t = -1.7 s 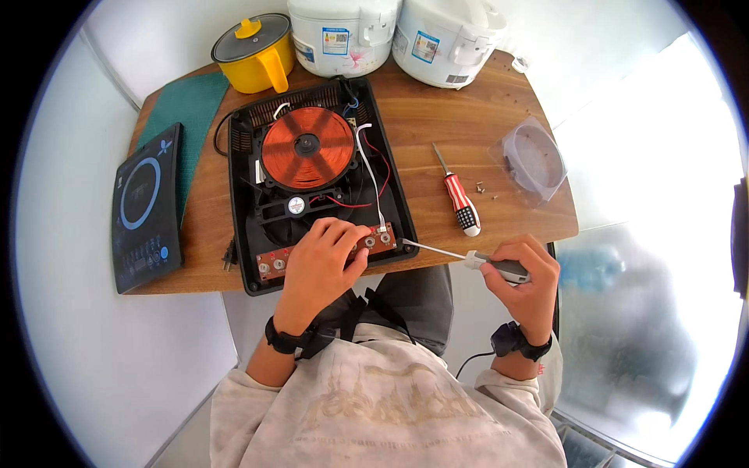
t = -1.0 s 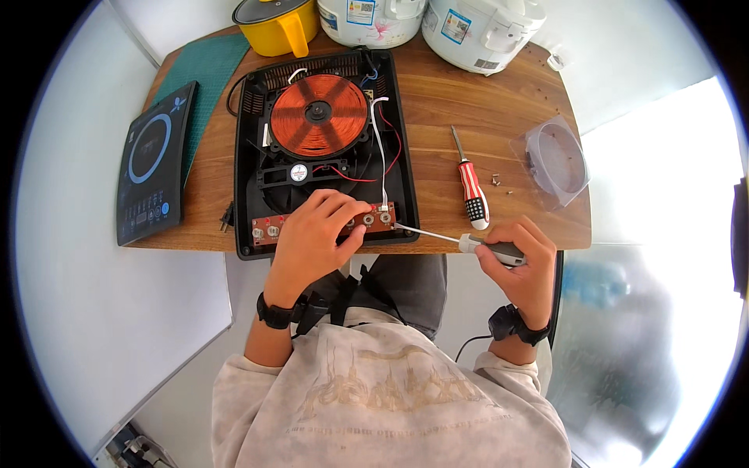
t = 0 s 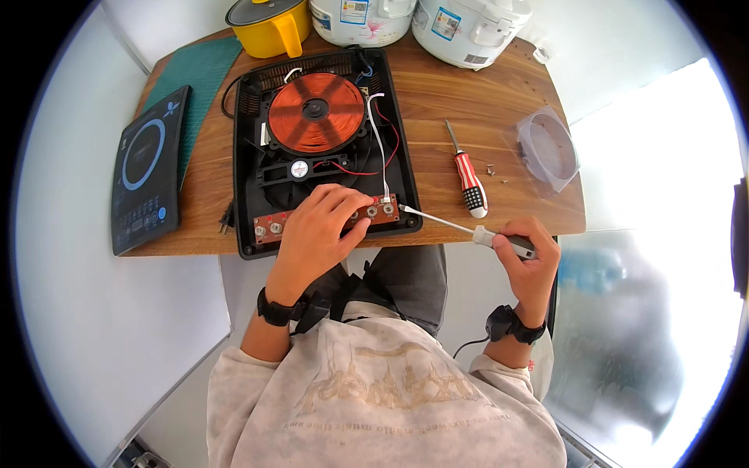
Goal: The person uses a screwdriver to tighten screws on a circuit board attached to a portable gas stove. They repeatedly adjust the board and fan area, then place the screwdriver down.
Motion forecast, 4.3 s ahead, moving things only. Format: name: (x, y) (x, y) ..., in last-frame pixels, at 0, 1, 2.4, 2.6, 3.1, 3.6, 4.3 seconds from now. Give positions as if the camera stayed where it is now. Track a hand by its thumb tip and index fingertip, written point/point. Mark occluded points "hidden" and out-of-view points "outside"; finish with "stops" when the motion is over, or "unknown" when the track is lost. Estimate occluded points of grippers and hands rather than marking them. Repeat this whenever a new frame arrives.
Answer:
gray and white screwdriver: (485, 236) (496, 248) (463, 229) (502, 138) (497, 135) (505, 135) (269, 187)
left hand: (362, 221)/(366, 201) (386, 224)/(391, 217) (410, 244)/(404, 236) (374, 229)/(366, 225) (236, 235)/(233, 227) (275, 241)/(259, 211) (285, 237)/(270, 211)
right hand: (494, 239)/(504, 234) (509, 251)/(522, 239) (445, 223)/(449, 218) (487, 145)/(492, 144) (485, 140)/(493, 137) (480, 135)/(487, 111) (273, 186)/(281, 144)

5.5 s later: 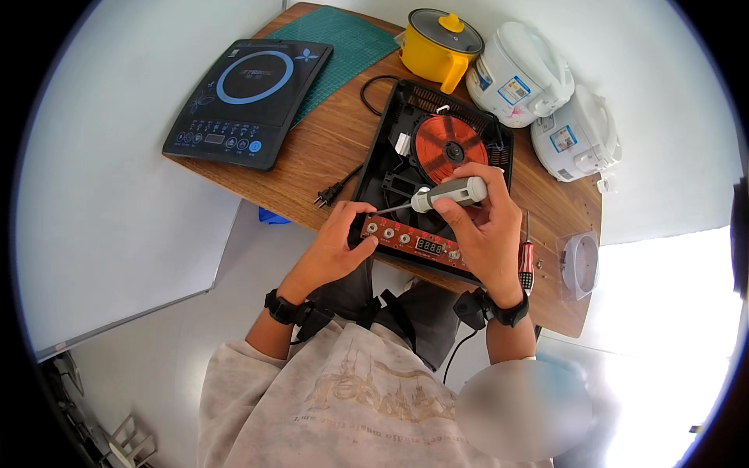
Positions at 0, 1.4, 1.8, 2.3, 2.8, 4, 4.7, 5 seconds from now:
gray and white screwdriver: (425, 201) (426, 186) (409, 191) (410, 173) (389, 182) (393, 194) stops
right hand: (432, 202)/(452, 174) (433, 183)/(450, 148) (398, 181)/(420, 133) (386, 172)/(411, 145) (391, 194)/(374, 140) (405, 186)/(413, 156) (394, 192)/(400, 163) (405, 189)/(406, 162)

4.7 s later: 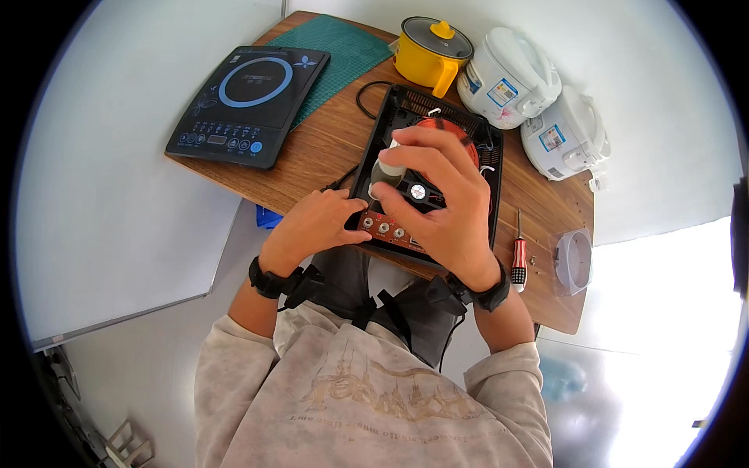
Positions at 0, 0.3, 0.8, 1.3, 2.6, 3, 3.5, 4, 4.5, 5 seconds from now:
gray and white screwdriver: (382, 183) (384, 186) (385, 183) (379, 190) (397, 197) (394, 198) (392, 189) (388, 192) (392, 192) (385, 188)
right hand: (387, 183)/(392, 155) (397, 181)/(397, 154) (385, 180)/(399, 152) (389, 190)/(386, 165) (405, 202)/(404, 163) (400, 203)/(398, 164) (393, 190)/(394, 150) (382, 199)/(383, 161) (396, 194)/(401, 154) (398, 188)/(396, 157)

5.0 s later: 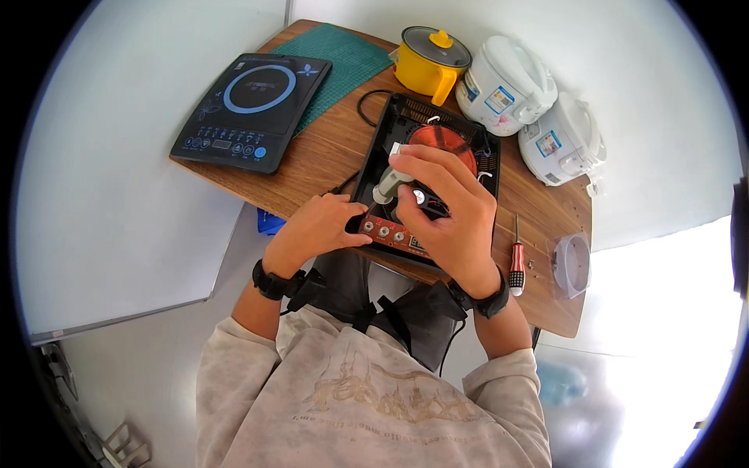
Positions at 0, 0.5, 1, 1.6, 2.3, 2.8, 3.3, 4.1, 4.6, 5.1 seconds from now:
gray and white screwdriver: (385, 191) (405, 196) (413, 196) (401, 193) (392, 182) (381, 188) (391, 191) (432, 190) (579, 273) (559, 288)
small metal screw: hidden hidden hidden hidden hidden hidden hidden (383, 210) (527, 241) (543, 257)
left hand: (366, 240)/(360, 215) (367, 241)/(362, 213) (369, 241)/(364, 212) (367, 241)/(363, 213) (367, 241)/(360, 214) (364, 240)/(364, 213) (364, 238)/(364, 213) (364, 238)/(361, 210) (354, 238)/(353, 207) (379, 211)/(383, 200)
right hand: (398, 190)/(396, 160) (416, 193)/(422, 165) (428, 196)/(435, 171) (389, 203)/(405, 173) (391, 182)/(409, 132) (388, 191)/(386, 157) (385, 200)/(396, 161) (444, 187)/(474, 153) (588, 275)/(607, 278) (566, 290)/(573, 302)

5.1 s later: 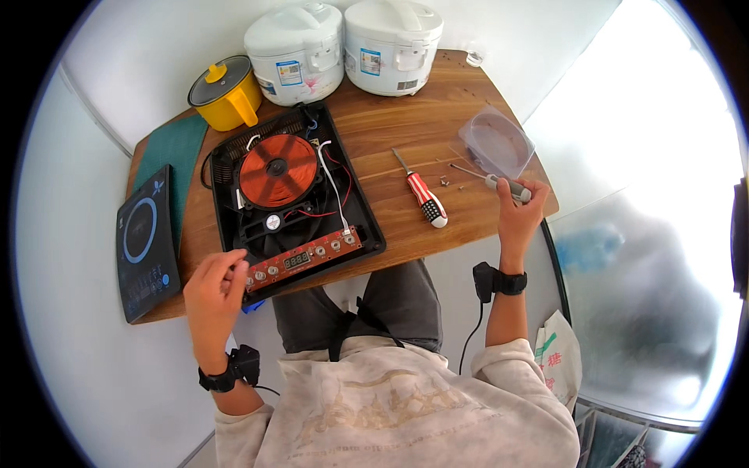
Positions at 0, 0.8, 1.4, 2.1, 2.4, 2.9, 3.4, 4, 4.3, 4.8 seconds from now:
gray and white screwdriver: (493, 181) (492, 195) (497, 207) (507, 233) (497, 247) (466, 246) (447, 245) (446, 246) (427, 225) (355, 184)
left hand: (241, 266)/(239, 254) (342, 219)/(343, 203) (452, 162)/(451, 162) (432, 151)/(432, 143) (393, 154)/(391, 148) (280, 234)/(277, 217) (269, 285)/(266, 263) (271, 267)/(264, 244) (321, 249)/(296, 219) (323, 238)/(295, 216)
right hand: (501, 179)/(521, 183) (511, 194)/(505, 195) (519, 207)/(510, 207) (526, 232)/(518, 234) (517, 239)/(509, 243) (487, 232)/(488, 233) (467, 228)/(468, 231) (467, 228)/(470, 227) (450, 210)/(455, 206) (366, 165)/(384, 163)

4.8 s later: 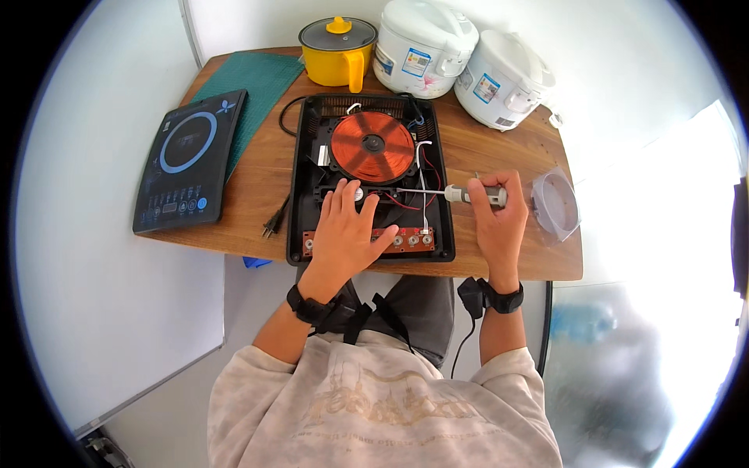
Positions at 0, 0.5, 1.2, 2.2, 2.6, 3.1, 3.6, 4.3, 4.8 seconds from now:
gray and white screwdriver: (454, 193) (450, 195) (432, 176) (419, 176) (424, 171) (418, 163) (420, 150) (430, 177) (427, 168)
left hand: (390, 228)/(371, 197) (390, 228)/(371, 197) (392, 228)/(372, 197) (380, 213)/(366, 194) (356, 208)/(352, 192) stops
right hand: (472, 181)/(486, 187) (461, 177)/(480, 183) (431, 145)/(455, 151) (409, 173)/(428, 151) (419, 149)/(442, 140) (407, 150)/(440, 136) (417, 138)/(432, 116) (431, 168)/(452, 152) (429, 155)/(449, 145)

